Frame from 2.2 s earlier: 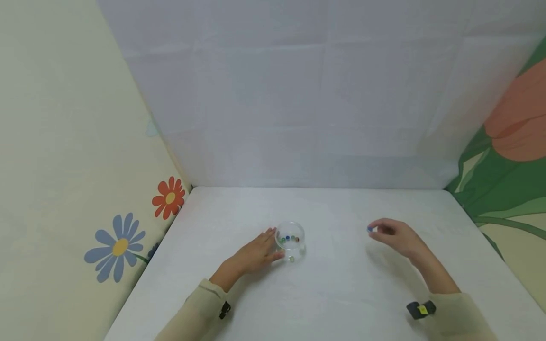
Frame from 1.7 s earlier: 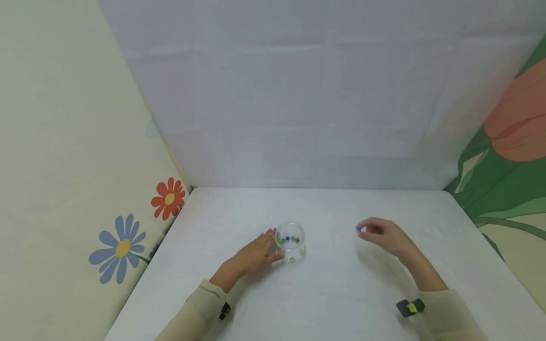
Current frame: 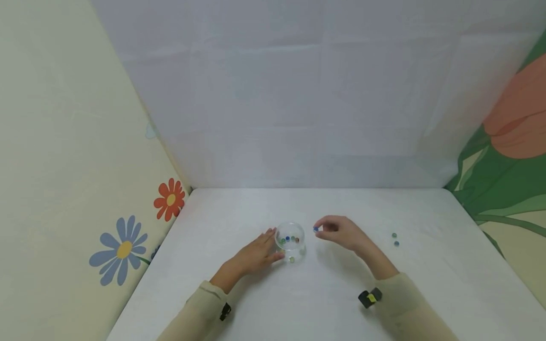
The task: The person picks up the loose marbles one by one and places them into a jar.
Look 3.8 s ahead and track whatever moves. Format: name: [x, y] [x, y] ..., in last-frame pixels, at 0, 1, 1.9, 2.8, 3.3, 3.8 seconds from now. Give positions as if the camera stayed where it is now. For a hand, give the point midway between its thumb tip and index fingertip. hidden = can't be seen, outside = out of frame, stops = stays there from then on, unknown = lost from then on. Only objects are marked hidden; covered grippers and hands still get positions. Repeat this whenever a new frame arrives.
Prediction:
blue and white marble: [317, 229] [296, 231] hidden hidden hidden hidden
right hand: [306, 231] [287, 234] [282, 233] [301, 230] [313, 229] [333, 229]

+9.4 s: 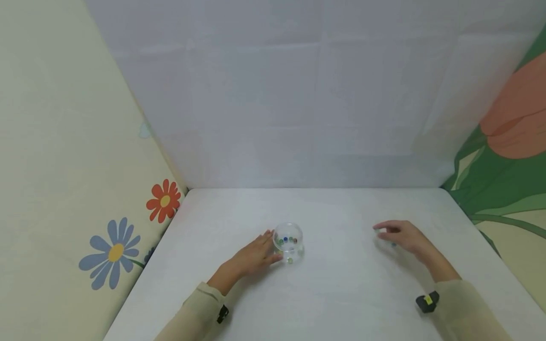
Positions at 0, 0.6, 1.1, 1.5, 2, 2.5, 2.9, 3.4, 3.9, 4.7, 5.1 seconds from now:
pale green glass marble: [377, 231] [367, 233] [360, 233] [355, 234] [346, 234] [335, 234] [325, 233] [311, 234] [300, 235] [291, 236] hidden
right hand: [366, 232] [356, 233] [350, 234] [344, 235] [336, 234] [324, 234] [314, 234] [300, 234] [289, 236] [281, 237] [282, 236]

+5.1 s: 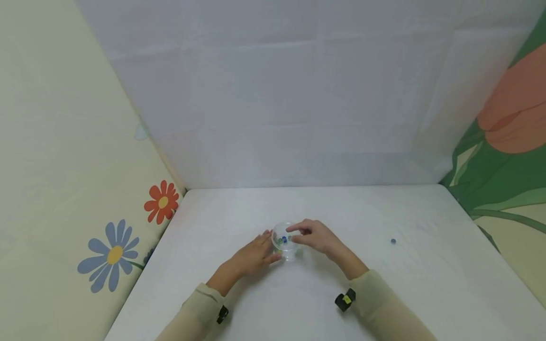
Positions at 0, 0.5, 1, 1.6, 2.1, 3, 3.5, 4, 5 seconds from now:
right hand: [280, 235] [284, 233] [296, 230] [307, 230] [320, 229] [344, 228] [358, 228] [369, 227] [382, 237]

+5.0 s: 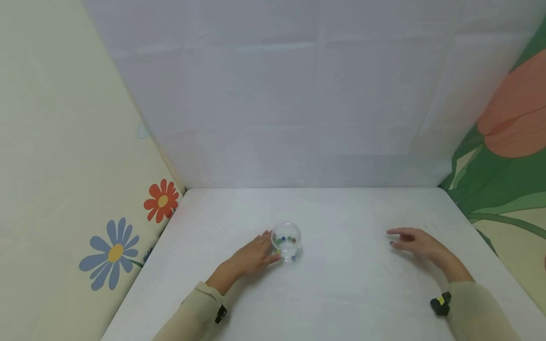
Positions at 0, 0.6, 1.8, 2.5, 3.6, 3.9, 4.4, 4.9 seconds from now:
dark blue-green glass marble: [392, 243] [392, 243] [387, 240] [377, 236] [359, 235] [355, 234] [348, 233] [341, 233]
right hand: [380, 240] [382, 242] [377, 242] [366, 237] [349, 237] [345, 236] [337, 235] [330, 234]

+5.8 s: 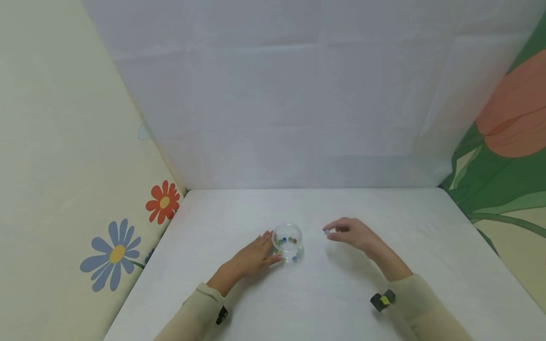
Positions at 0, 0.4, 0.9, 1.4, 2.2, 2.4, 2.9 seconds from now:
dark blue-green glass marble: [327, 232] [319, 230] [312, 230] [306, 230] [295, 232] [293, 233] hidden
right hand: [316, 233] [309, 231] [302, 231] [296, 231] [284, 233] [283, 234] unknown

